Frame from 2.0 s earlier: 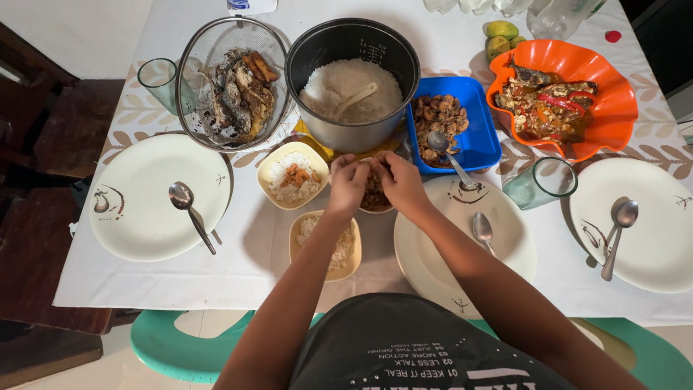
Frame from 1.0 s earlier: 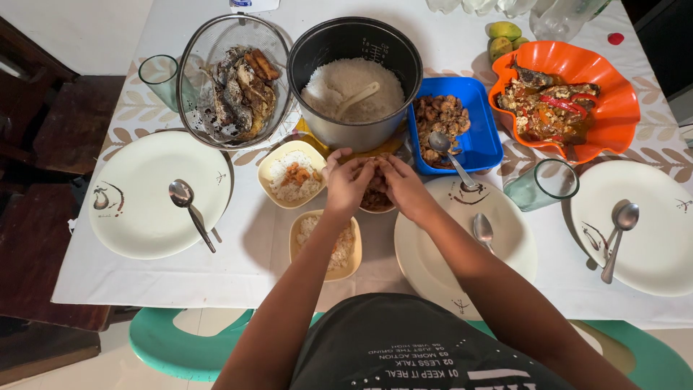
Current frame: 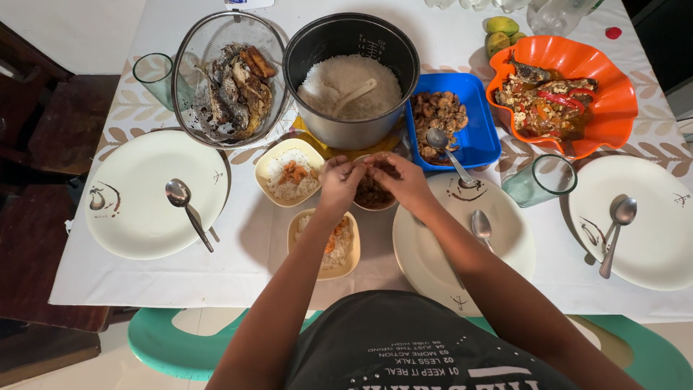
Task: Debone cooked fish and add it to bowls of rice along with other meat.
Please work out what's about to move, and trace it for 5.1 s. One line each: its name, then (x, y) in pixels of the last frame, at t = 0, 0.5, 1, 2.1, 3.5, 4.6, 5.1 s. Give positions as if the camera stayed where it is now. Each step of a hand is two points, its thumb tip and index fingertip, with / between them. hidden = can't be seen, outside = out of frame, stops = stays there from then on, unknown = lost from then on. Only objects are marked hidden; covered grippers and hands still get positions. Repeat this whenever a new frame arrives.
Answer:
metal serving spoon: (449, 155) (449, 155) (449, 155) (449, 155) (449, 155) (457, 144) (494, 135)
small cooked shrimp: (368, 161) (374, 162) (371, 168) (370, 171) (322, 231) hidden hidden
left hand: (362, 168)/(364, 167) (371, 169)/(367, 165) (367, 175)/(360, 172) (363, 175)/(359, 168) (326, 232)/(315, 224) (389, 161)/(393, 154) (390, 158)/(391, 154)
right hand: (372, 171)/(368, 162) (379, 165)/(378, 164) (376, 175)/(376, 164) (377, 176)/(389, 175) (371, 175)/(367, 178) (452, 162)/(454, 147) (435, 156)/(438, 141)

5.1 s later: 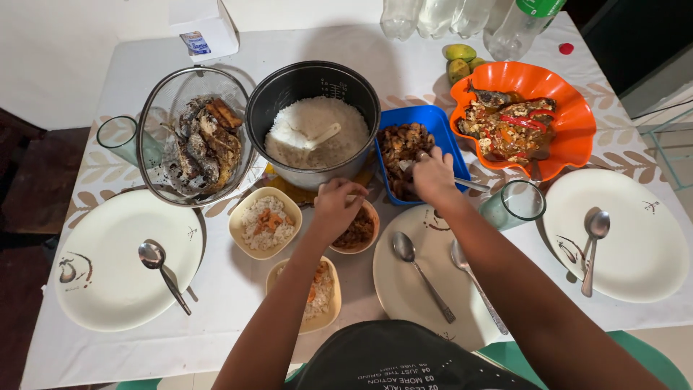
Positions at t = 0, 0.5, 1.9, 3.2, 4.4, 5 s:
metal serving spoon: (455, 180) (430, 185) stops
small cooked shrimp: hidden (404, 175) (343, 218) (341, 210) stops
left hand: (361, 198)/(362, 193) (358, 204)/(355, 198) (335, 224)/(330, 214) (339, 219)/(335, 213) (341, 218)/(336, 214) (337, 211)/(335, 208)
right hand: (408, 188)/(410, 173) (404, 178)/(410, 171) (352, 214)/(346, 213) (347, 213)/(347, 209) (348, 215)/(351, 215) (352, 210)/(356, 212)

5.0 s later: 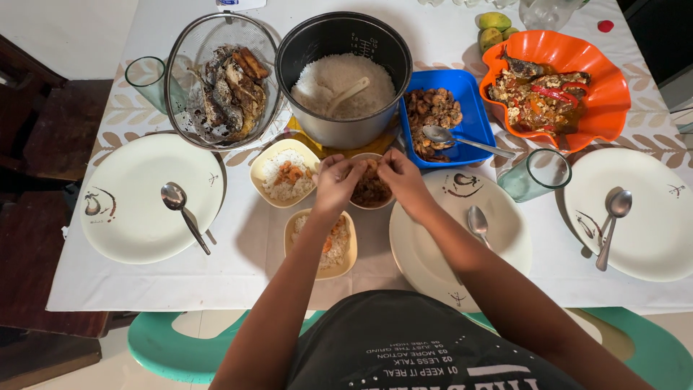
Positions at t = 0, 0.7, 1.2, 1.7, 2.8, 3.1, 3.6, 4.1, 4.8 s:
left hand: (363, 166)/(361, 164) (360, 167)/(354, 159) (360, 168)/(355, 167) (363, 171)/(361, 169) stops
right hand: (378, 165)/(382, 168) (382, 171)/(380, 169) (371, 173)/(374, 167) (376, 175)/(373, 165) (385, 153)/(387, 154) (383, 176)/(393, 172) (377, 168)/(384, 166) (380, 176)/(378, 171) (380, 179)/(381, 175)

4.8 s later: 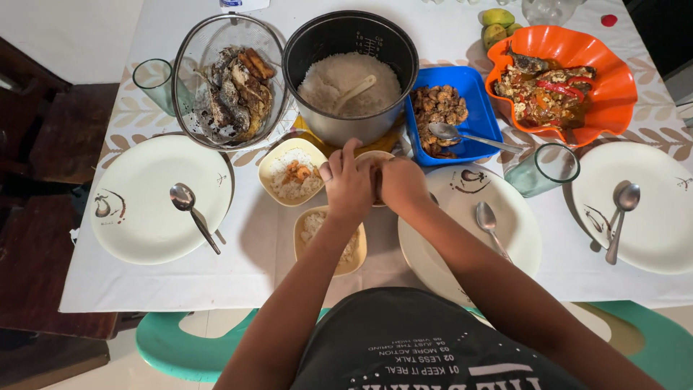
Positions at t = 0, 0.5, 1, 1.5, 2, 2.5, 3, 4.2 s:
small cooked shrimp: (368, 166) (363, 163) (356, 183) (329, 225) (351, 222) (349, 223) (330, 222) hidden
left hand: (370, 174)/(368, 161) (364, 165)/(358, 163) (357, 188)/(356, 183) (329, 234)/(324, 226) (352, 232)/(358, 219) (354, 246)/(354, 231) (329, 238)/(334, 217) (319, 240)/(314, 221)
right hand: (384, 178)/(385, 174) (389, 170)/(393, 171) (393, 172)/(393, 161) (385, 180)/(373, 171) (393, 190)/(394, 182) (402, 179)/(403, 168) (386, 183)/(383, 178) (356, 213)/(344, 201)

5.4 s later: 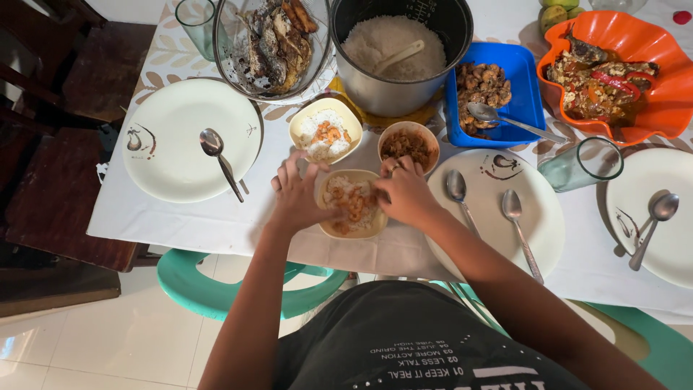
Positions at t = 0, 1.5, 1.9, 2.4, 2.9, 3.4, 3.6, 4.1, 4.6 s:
left hand: (342, 216)/(327, 171) (319, 153)/(316, 139) (315, 142)/(305, 137) (304, 141)/(306, 122) (305, 141)/(304, 120) (377, 122)/(378, 108) (412, 113)/(414, 100) (413, 127)/(414, 119) (412, 128)/(408, 121)
right hand: (382, 201)/(378, 189) (339, 159)/(343, 147) (343, 146)/(336, 132) (341, 121)/(339, 113) (339, 144)/(327, 129) (436, 117)/(434, 110) (474, 119)/(473, 114) (460, 126)/(475, 119) (435, 119)/(437, 114)

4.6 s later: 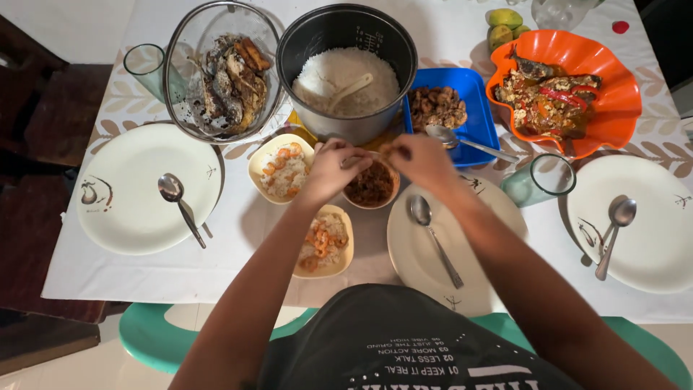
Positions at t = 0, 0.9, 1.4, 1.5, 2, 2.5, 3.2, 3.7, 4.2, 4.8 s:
small cooked shrimp: (381, 155) (360, 172) (369, 168) (369, 170) (371, 165) (373, 163) (373, 163) (373, 166) (373, 164) (364, 164)
left hand: (370, 163)/(366, 155) (358, 167)/(355, 164) (358, 161)/(360, 159) (361, 164)/(356, 161) (367, 165)/(366, 160) (365, 160)/(372, 156) (370, 161)/(376, 158) (368, 163)/(372, 159) (370, 174)/(361, 167) (358, 172)/(354, 166)
right hand: (391, 153)/(393, 147) (365, 178)/(365, 168) (381, 173)/(375, 178) (377, 179)/(373, 169) (373, 170)/(373, 169) (381, 164)/(375, 163) (382, 165)/(378, 164) (380, 166)/(373, 166) (377, 159)/(371, 167) (375, 172)/(365, 157)

